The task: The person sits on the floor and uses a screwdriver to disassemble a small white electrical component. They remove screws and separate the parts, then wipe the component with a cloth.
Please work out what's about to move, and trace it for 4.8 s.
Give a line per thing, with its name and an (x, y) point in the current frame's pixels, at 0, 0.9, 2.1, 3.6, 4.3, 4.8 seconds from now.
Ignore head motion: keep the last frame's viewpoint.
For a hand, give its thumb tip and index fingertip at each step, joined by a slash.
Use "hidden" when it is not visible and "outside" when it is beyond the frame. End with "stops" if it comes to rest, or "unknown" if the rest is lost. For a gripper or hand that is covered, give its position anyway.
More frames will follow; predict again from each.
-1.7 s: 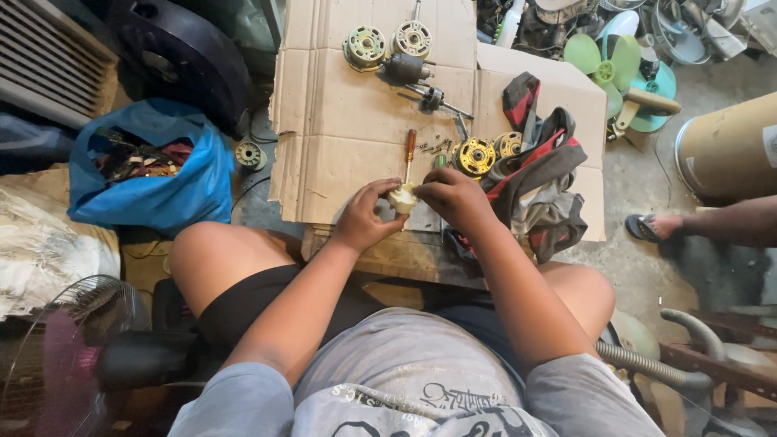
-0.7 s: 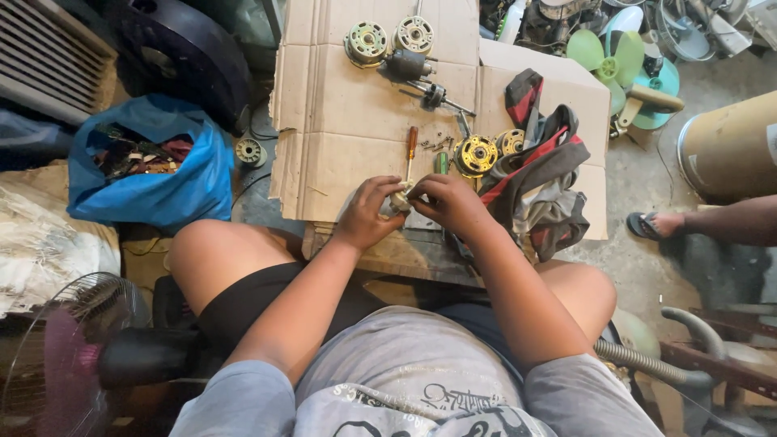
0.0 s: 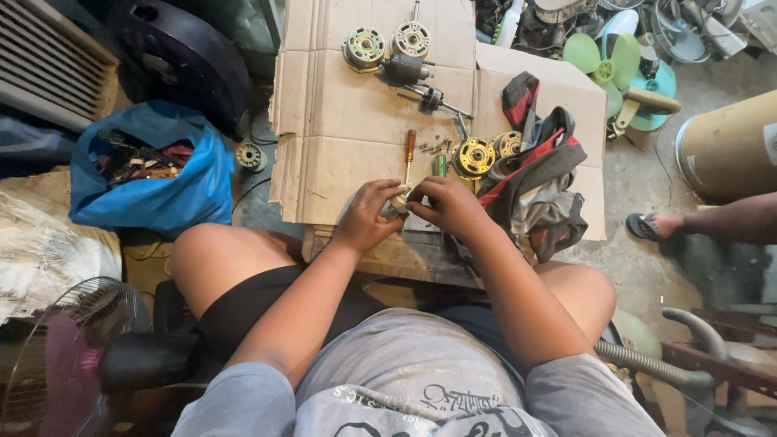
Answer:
left hand: (404, 215)/(405, 190) (406, 209)/(389, 187) (400, 209)/(385, 183) (410, 221)/(398, 188) stops

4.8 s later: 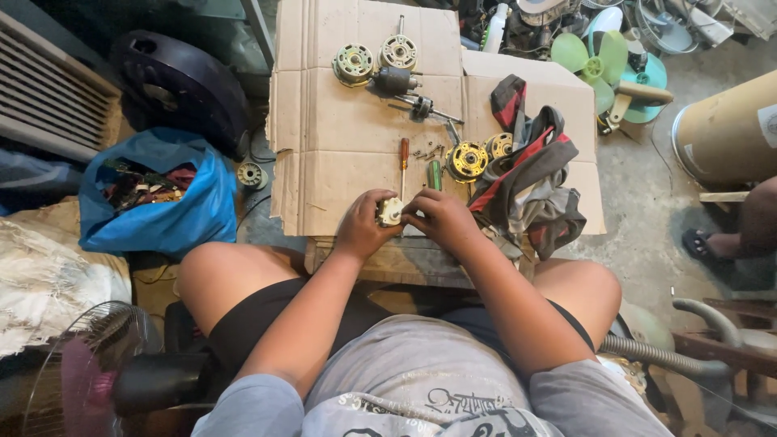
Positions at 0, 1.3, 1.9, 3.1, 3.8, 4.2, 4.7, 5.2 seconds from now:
green-handled screwdriver: (435, 183) (437, 190) (437, 180) (428, 181) (422, 182) (417, 182) (419, 188) (450, 191)
right hand: (403, 217)/(407, 214) (426, 194)/(444, 181) (441, 181)/(449, 162) (432, 183)/(439, 162) (434, 180)/(445, 142) (419, 184)/(435, 152) (435, 179)/(434, 156) (453, 194)/(469, 167)

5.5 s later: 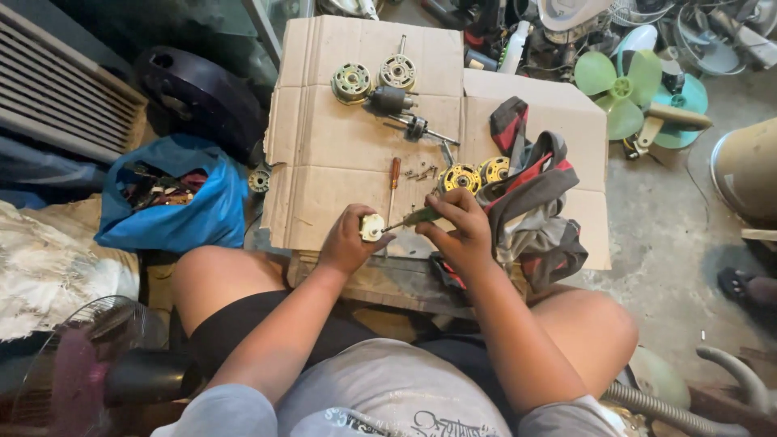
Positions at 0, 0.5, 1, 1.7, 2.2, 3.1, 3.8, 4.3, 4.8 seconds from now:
green-handled screwdriver: (413, 218) (428, 230) (483, 189) (435, 240) (411, 233) stops
left hand: (392, 236)/(371, 212) (391, 235)/(369, 212) (388, 230)/(369, 207) (386, 232)/(369, 211) (389, 233)/(372, 208) (389, 236)/(375, 218) (387, 236)/(375, 224) (379, 234)/(377, 229) (387, 237)/(371, 214)
right hand: (420, 223)/(433, 198) (413, 220)/(414, 194) (473, 184)/(493, 171) (436, 251)/(450, 232) (420, 210)/(413, 212) (393, 217)/(392, 211) (388, 222)/(387, 214) (388, 222)/(388, 213) (409, 206)/(416, 195)

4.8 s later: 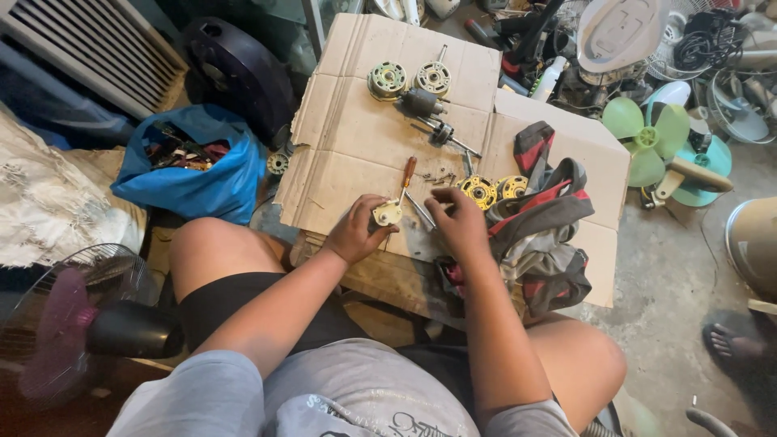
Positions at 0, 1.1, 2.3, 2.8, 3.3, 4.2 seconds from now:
small white plastic gearbox: (387, 214) (374, 203) (371, 211) (373, 210) (377, 212) (388, 214)
left hand: (397, 229)/(386, 203) (372, 216)/(368, 187) (390, 223)/(368, 196) (392, 223)/(372, 194) (392, 225)/(382, 194) (398, 225)/(387, 189)
right hand: (425, 201)/(433, 193) (479, 215)/(486, 211) (473, 196)/(470, 184) (449, 200)/(451, 194) (448, 197)/(450, 196) (406, 212)/(405, 202)

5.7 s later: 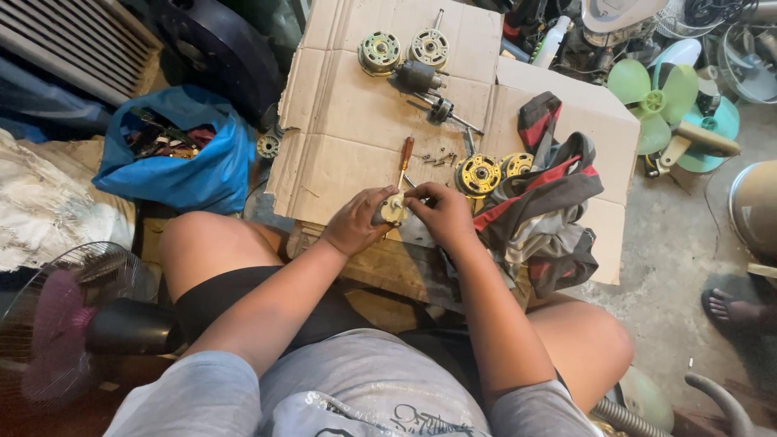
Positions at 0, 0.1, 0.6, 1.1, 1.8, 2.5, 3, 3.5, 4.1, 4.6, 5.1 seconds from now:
small white plastic gearbox: (393, 209) (393, 207) (384, 196) (384, 195) (392, 190) stops
green-handled screwdriver: hidden hidden (434, 211) (467, 189) (477, 144) (449, 159) (439, 163) (435, 156) (433, 161) (430, 167) (430, 171)
left hand: (398, 221)/(394, 188) (399, 223)/(392, 185) (392, 212)/(383, 176) (394, 206)/(391, 181) (397, 203)/(391, 173) (400, 199)/(391, 164) (395, 202)/(392, 170) (390, 203)/(392, 171) (395, 204)/(391, 172) (397, 203)/(392, 171) (390, 204)/(391, 173)
right hand: (408, 204)/(407, 196) (408, 201)/(408, 193) (432, 219)/(448, 201) (460, 200)/(471, 190) (489, 150)/(533, 114) (456, 166)/(486, 122) (434, 186)/(460, 139) (455, 171)/(461, 136) (453, 178)/(459, 152) (443, 179)/(449, 163) (438, 192)/(451, 164)

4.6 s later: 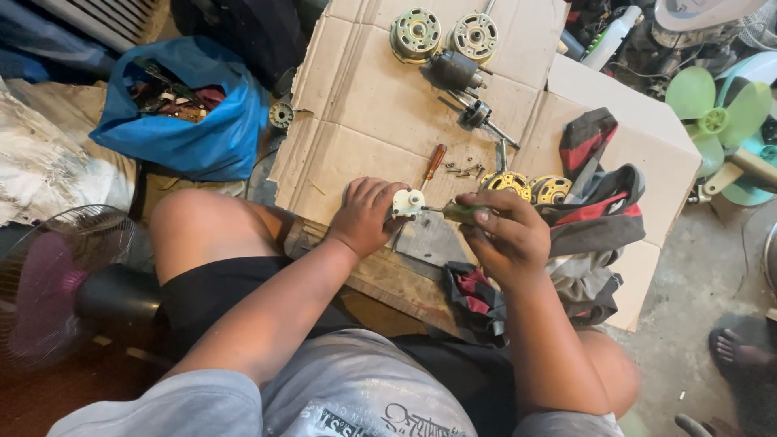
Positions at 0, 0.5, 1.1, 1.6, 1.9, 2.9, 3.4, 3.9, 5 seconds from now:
right hand: (463, 224)/(473, 215) (454, 240)/(475, 215) (455, 227)/(460, 214) (456, 228)/(478, 209) (454, 224)/(478, 203) (448, 230)/(477, 210) (449, 231)/(478, 215) (472, 216)/(517, 207) (457, 228)/(466, 213)

